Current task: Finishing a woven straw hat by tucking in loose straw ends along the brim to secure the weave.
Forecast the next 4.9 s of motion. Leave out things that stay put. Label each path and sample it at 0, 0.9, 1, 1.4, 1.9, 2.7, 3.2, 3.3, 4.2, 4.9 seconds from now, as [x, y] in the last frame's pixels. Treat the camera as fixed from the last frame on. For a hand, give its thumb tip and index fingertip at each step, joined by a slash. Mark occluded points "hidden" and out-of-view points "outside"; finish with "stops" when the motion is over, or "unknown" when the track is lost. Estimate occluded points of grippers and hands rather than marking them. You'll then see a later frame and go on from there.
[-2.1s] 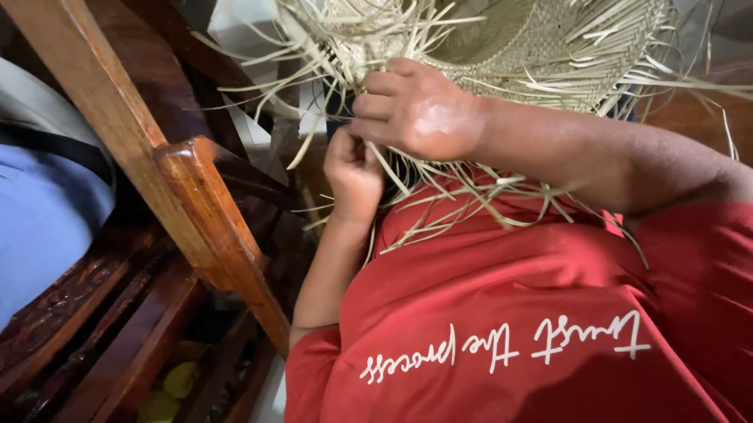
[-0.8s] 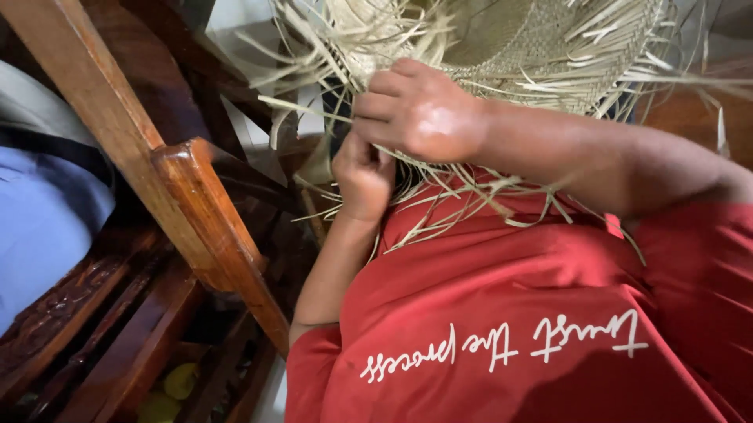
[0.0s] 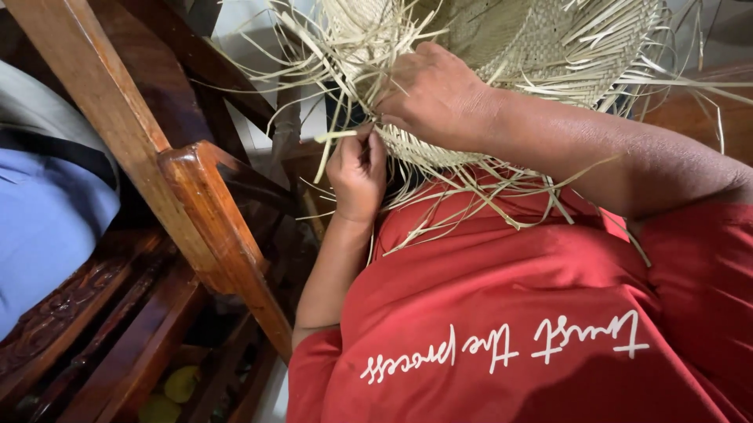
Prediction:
woven straw hat: [492, 42] [495, 9] [494, 16] [494, 8] [486, 9] [482, 12] [481, 18] [483, 20] [484, 21] [480, 9]
left hand: [373, 136]/[370, 130] [392, 125]/[380, 119] [392, 123]/[380, 120] [371, 120]/[373, 125] [373, 118]/[369, 131] [376, 121]/[363, 115] [379, 123]/[369, 120] [380, 123]/[373, 124] [358, 121]/[359, 126] [361, 131]/[366, 140]
right hand: [390, 116]/[402, 110] [352, 139]/[338, 133] [347, 142]/[333, 137] [412, 134]/[401, 127] [418, 122]/[419, 127] [387, 103]/[378, 106] [382, 120]/[371, 114] [380, 123]/[371, 115] [395, 165]/[366, 163] [380, 182]/[362, 191]

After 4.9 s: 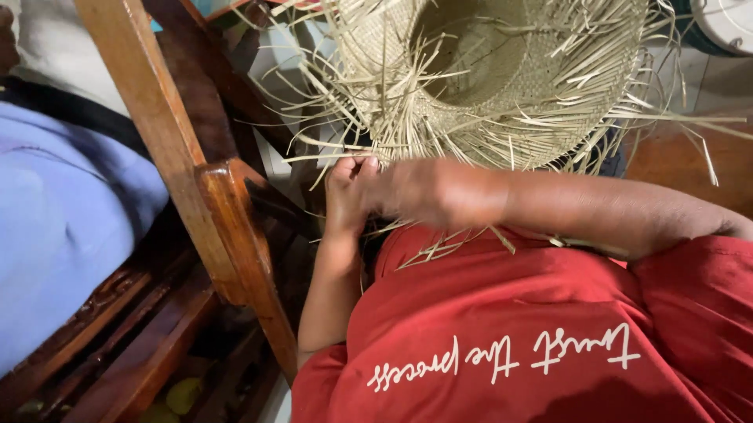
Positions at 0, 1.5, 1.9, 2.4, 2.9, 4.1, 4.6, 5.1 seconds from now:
woven straw hat: [482, 59] [480, 70] stops
left hand: [372, 159]/[376, 167] [373, 160]/[374, 162] [372, 160]/[375, 165] [380, 164]/[376, 157] [374, 159]/[375, 158] [378, 153]/[384, 157] [382, 155]/[384, 151] [382, 155]/[383, 145]
right hand: [391, 203]/[374, 210] [394, 134]/[393, 123] [398, 150]/[382, 143] [384, 157]/[374, 151] [405, 141]/[390, 141] [392, 153]/[392, 152] [399, 131]/[386, 124] [400, 144]/[390, 137]

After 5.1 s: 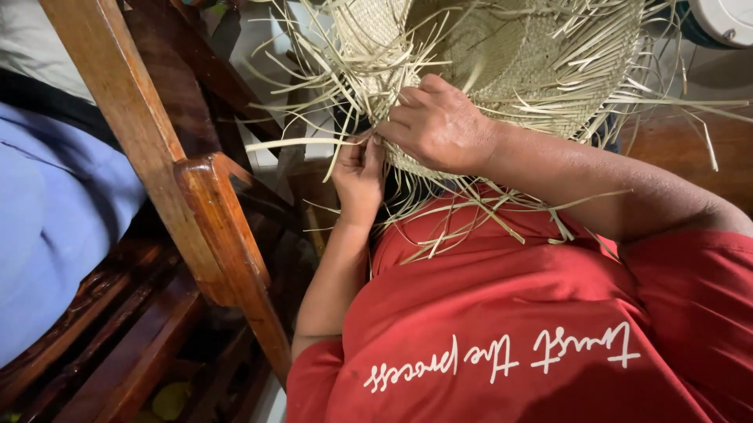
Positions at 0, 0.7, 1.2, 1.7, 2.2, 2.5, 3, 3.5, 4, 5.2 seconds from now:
left hand: [376, 144]/[378, 134] [378, 144]/[379, 136] [377, 145]/[380, 145] [379, 146]/[378, 142] [381, 145]/[379, 144] [381, 149]/[380, 145] [384, 144]/[378, 149] [371, 136]/[379, 137] [378, 139]/[378, 133] [383, 139]/[379, 140]
right hand: [396, 133]/[386, 125] [393, 122]/[375, 106] [394, 127]/[373, 114] [385, 126]/[383, 120] [381, 132]/[385, 124] [374, 122]/[391, 126] [371, 131]/[395, 137] [418, 142]/[414, 137] [423, 139]/[406, 137] [398, 132]/[390, 127]

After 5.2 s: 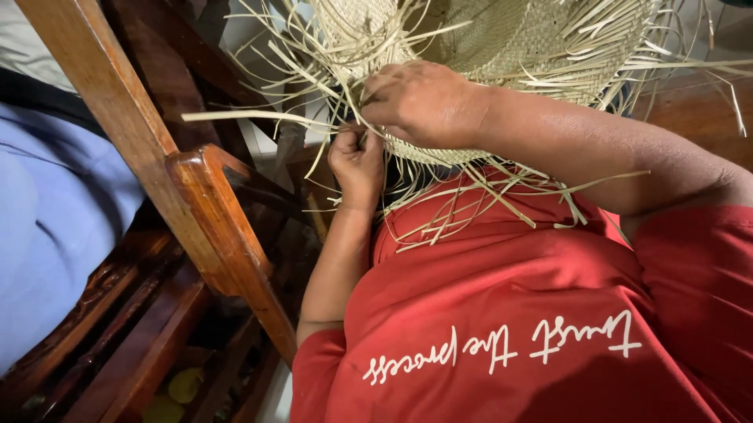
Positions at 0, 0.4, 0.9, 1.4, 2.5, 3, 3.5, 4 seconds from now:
left hand: [376, 127]/[373, 128] [372, 129]/[372, 124] [344, 117]/[355, 135] [361, 134]/[368, 139] [361, 136]/[366, 136] [358, 135]/[364, 138] [365, 140]/[365, 131] [368, 135]/[374, 137]
right hand: [390, 120]/[381, 115] [390, 107]/[386, 106] [373, 168]/[377, 171] [378, 144]/[382, 140] [376, 104]/[376, 94] [382, 116]/[376, 118] [369, 130]/[361, 129] [366, 134]/[375, 129]

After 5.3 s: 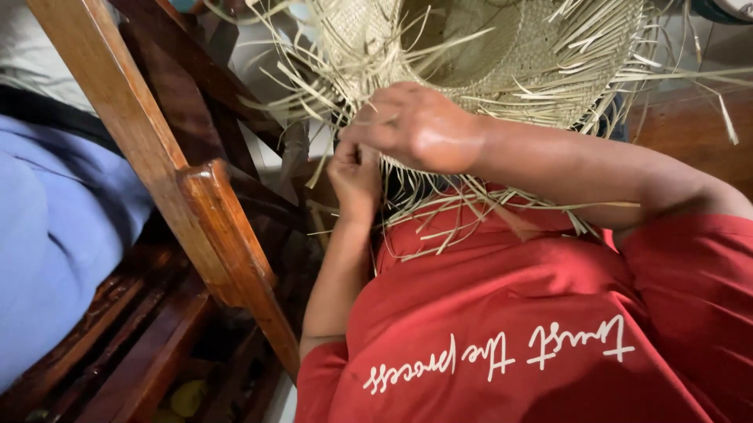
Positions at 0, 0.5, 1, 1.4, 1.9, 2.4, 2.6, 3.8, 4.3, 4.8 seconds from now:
right hand: [365, 141]/[353, 134] [378, 133]/[369, 125] [393, 130]/[390, 130] [377, 134]/[384, 134] [379, 175]/[379, 177] [381, 151]/[389, 142] [380, 145]/[390, 142] [385, 132]/[377, 133] [384, 134]/[383, 133] [378, 134]/[365, 130]

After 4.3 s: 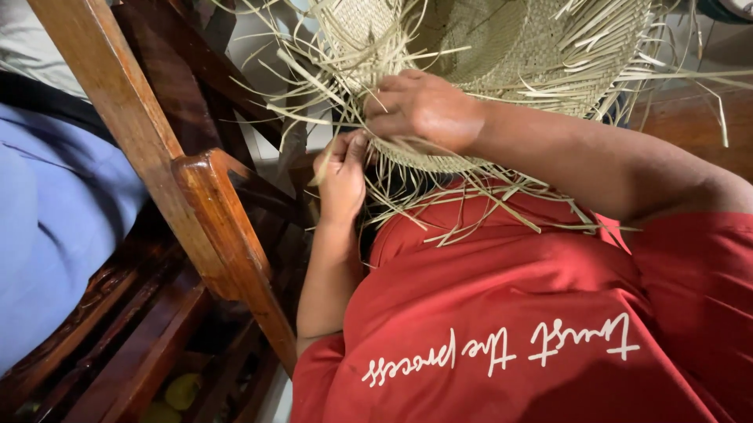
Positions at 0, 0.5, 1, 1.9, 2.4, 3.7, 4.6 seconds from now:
right hand: [383, 127]/[382, 126] [376, 127]/[364, 124] [373, 127]/[365, 120] [398, 127]/[390, 129] [368, 125]/[355, 116] [394, 120]/[377, 111] [376, 126]/[370, 114]

